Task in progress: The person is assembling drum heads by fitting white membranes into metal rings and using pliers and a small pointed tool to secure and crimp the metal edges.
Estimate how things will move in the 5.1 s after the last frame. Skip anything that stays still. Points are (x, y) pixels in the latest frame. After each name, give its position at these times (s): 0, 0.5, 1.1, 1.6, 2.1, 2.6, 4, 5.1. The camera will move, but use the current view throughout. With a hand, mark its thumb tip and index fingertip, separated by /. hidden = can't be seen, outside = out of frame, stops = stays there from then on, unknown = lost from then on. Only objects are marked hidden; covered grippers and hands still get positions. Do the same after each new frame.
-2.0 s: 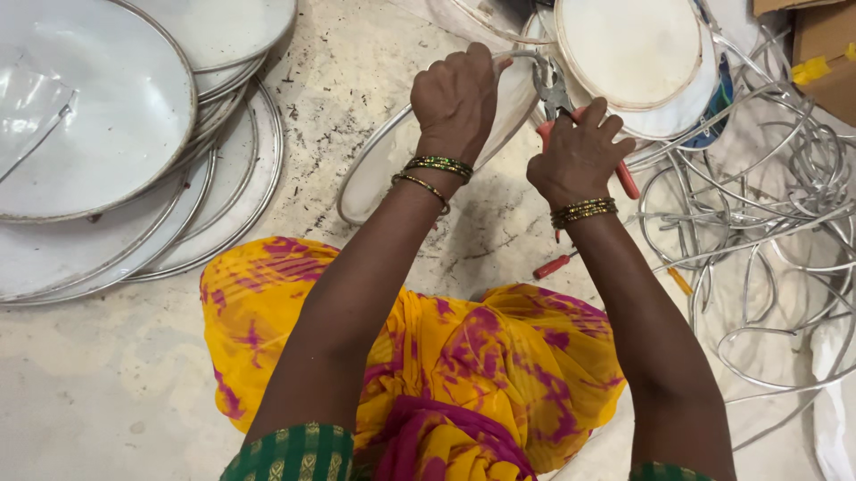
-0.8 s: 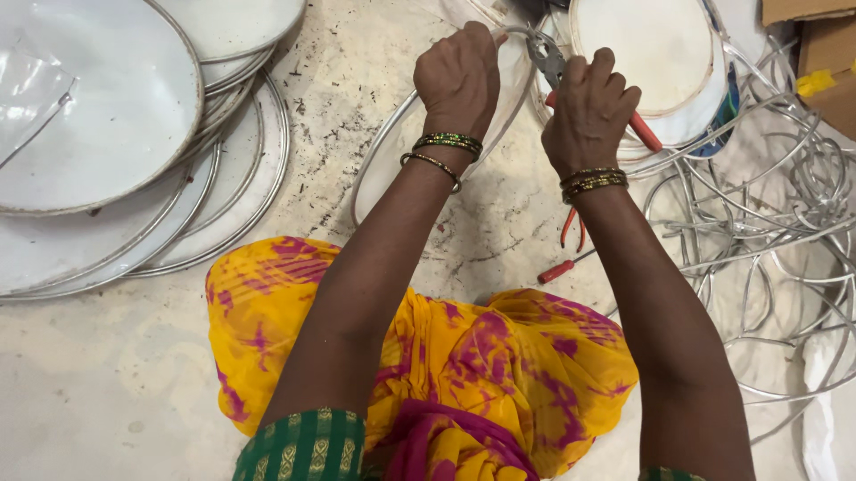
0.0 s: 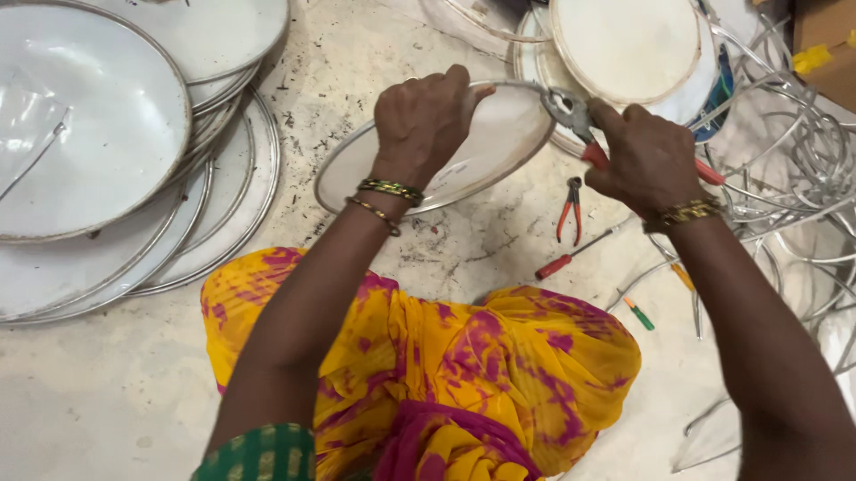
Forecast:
torn white drum head with metal rim: (436, 147) (442, 178) (423, 158) (417, 157) (410, 157) (408, 163) (373, 179) (361, 169)
large red-handled pliers: (602, 143) (630, 236) (590, 164) (597, 150) (616, 145) (599, 145) (507, 152) (468, 150)
left hand: (491, 89)/(453, 101) (493, 157)/(453, 144) (453, 103)/(412, 111) (443, 104)/(400, 111) (422, 101)/(382, 112) (426, 111)/(386, 119) (322, 137)/(282, 146) (291, 115)/(256, 132)
right hand: (589, 169)/(594, 113) (621, 265)/(609, 195) (574, 183)/(595, 143) (605, 199)/(595, 156) (619, 196)/(618, 157) (601, 183)/(606, 160) (584, 217)/(556, 117) (495, 212)/(505, 124)

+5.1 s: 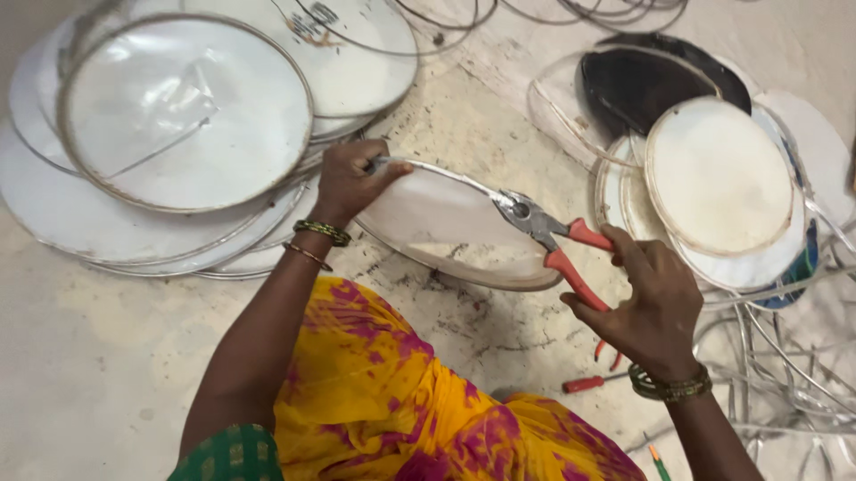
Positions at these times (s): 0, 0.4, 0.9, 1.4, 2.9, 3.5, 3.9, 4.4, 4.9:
torn white drum head with metal rim: (455, 226) (450, 228) (454, 231) (452, 229) (415, 240) (462, 284) (471, 293) (471, 291) (460, 278)
large red-handled pliers: (562, 242) (574, 242) (553, 241) (590, 218) (549, 303) stops
small green and orange screwdriver: (659, 464) (659, 464) hidden hidden (623, 433) (675, 447) (588, 372) (556, 339) (563, 301)
left hand: (415, 166)/(380, 170) (419, 166)/(381, 167) (405, 158)/(380, 153) (387, 171)/(359, 178) (351, 206)/(317, 208) (420, 244)/(394, 230) (437, 253)/(397, 237) (434, 252)/(394, 235) (468, 265)/(440, 249)
right hand: (567, 302)/(602, 230) (596, 316)/(595, 227) (540, 287)/(554, 225) (533, 258)/(567, 219) (627, 434)/(639, 430) (680, 449)/(686, 439) (606, 384)/(613, 359) (573, 348)/(572, 325) (567, 311)/(568, 292)

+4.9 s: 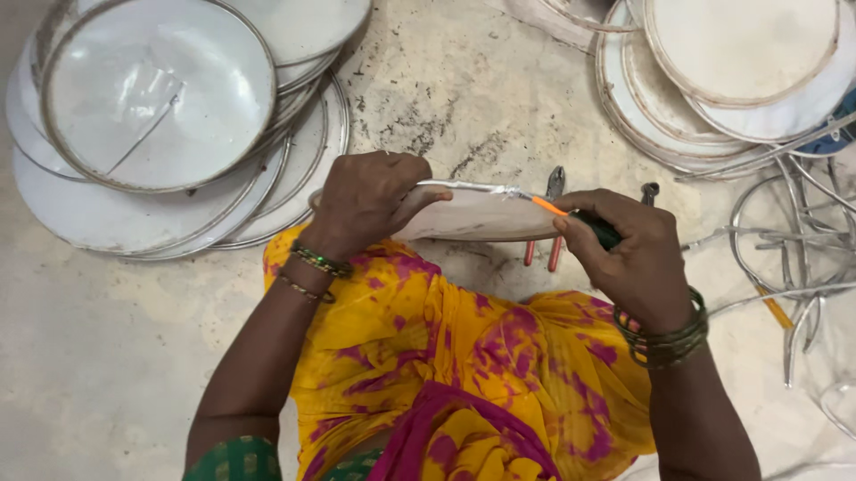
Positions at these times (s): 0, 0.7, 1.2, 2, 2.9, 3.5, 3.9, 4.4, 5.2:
torn white drum head with metal rim: (444, 212) (442, 193) (467, 155) (535, 153) (518, 216) (443, 284) (443, 284) (434, 282) (421, 282)
small green and orange screwdriver: (572, 216) (518, 192) (545, 140) hidden hidden (685, 340) (722, 349) (663, 336) (614, 319)
left hand: (448, 196)/(417, 186) (449, 153)/(413, 161) (481, 129)/(464, 126) (518, 227)/(521, 183) (625, 84)/(582, 66) (560, 204)/(509, 203) (561, 216)/(507, 213) (554, 217)/(502, 209) (543, 219)/(497, 208)
right hand: (561, 223)/(561, 203) (508, 191)/(524, 170) (529, 144)/(525, 127) (600, 187)/(595, 175) (658, 309)/(681, 264) (686, 361)/(699, 340) (775, 346)/(762, 352) (695, 317)/(713, 323) (617, 293)/(635, 295)

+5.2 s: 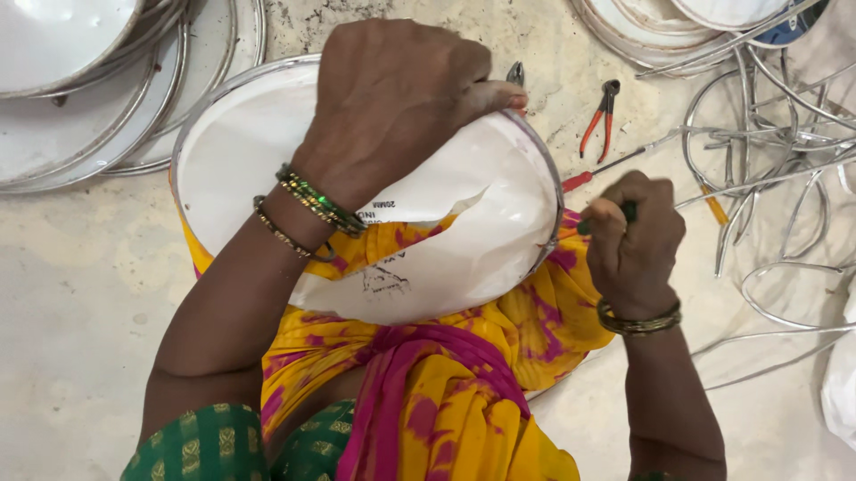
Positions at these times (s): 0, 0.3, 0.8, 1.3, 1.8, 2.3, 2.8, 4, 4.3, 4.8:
torn white drum head with metal rim: (366, 191) (366, 188) (372, 195) (377, 195) (379, 194) (394, 203) (394, 206) (409, 209) (412, 213) (414, 255)
small green and orange screwdriver: (588, 226) (572, 225) (580, 208) (607, 207) (583, 203) (559, 212) (599, 211) hidden hidden (567, 226)
left hand: (520, 104)/(461, 90) (511, 104)/(443, 94) (504, 110)/(441, 99) (495, 99)/(425, 104) (493, 101)/(424, 106) (509, 130)/(445, 123) (492, 113)/(420, 116) (506, 137)/(441, 129) (498, 125)/(439, 118) (394, 131)/(351, 138)
right hand: (596, 195)/(613, 197) (602, 201)/(601, 199) (625, 143)/(602, 173) (660, 162)/(646, 170) (608, 141)/(606, 156) (560, 148)/(553, 183) (644, 136)/(615, 161) (479, 203)/(482, 225) (462, 238)/(461, 263) (614, 149)/(574, 180)

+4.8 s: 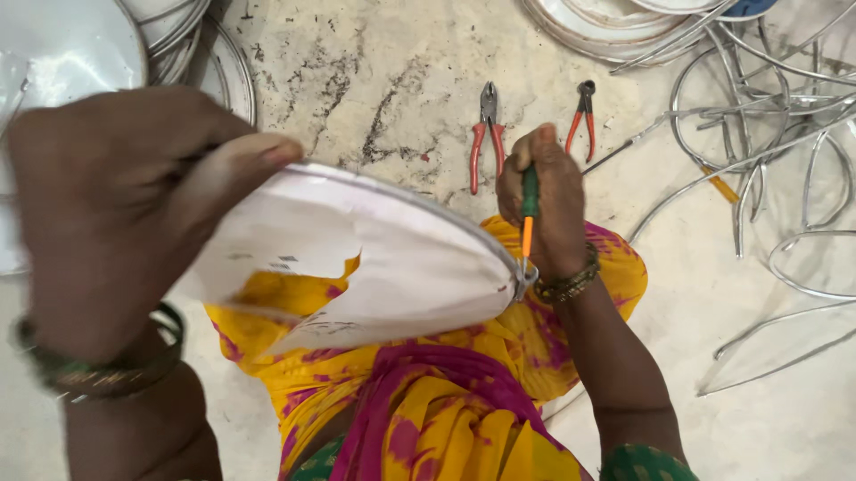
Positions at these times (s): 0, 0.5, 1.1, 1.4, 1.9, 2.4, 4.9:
torn white drum head with metal rim: (334, 254) (381, 55) (354, 76) (366, 79) (381, 103) (317, 100) outside
large red-handled pliers: (488, 131) (488, 131) (488, 131) (488, 131) (488, 131) (484, 105) outside
small green and orange screwdriver: (530, 207) (558, 148) (530, 126) (528, 103) (615, 167) hidden hidden
left hand: (285, 143)/(252, 156) outside outside/(365, 18) (404, 9)/(393, 19) (389, 6)/outside (287, 60)/outside outside
right hand: (553, 124)/(524, 161) (625, 103)/(588, 110) (559, 62)/(550, 77) (579, 37)/(562, 52) (552, 107)/(563, 107) (482, 137)/(500, 135) (424, 148)/(396, 126)

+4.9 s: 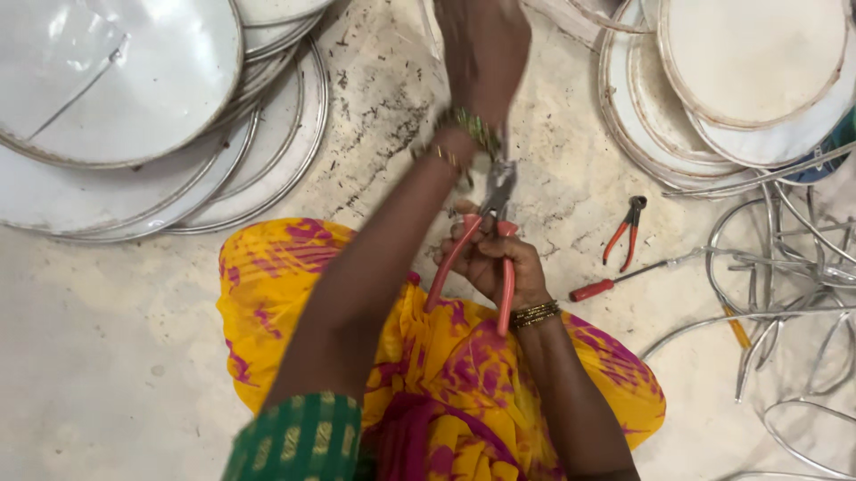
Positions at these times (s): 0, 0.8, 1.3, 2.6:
torn white drum head with metal rim: (461, 87) (456, 68) (464, 110) (466, 109)
large red-handled pliers: (486, 234) (664, 239) (551, 284) (601, 272)
left hand: outside outside/(519, 5) outside (457, 7)/(456, 28)
right hand: (485, 244)/(463, 213) (511, 242)/(503, 231) (457, 280)/(435, 232) (470, 258)/(453, 238)

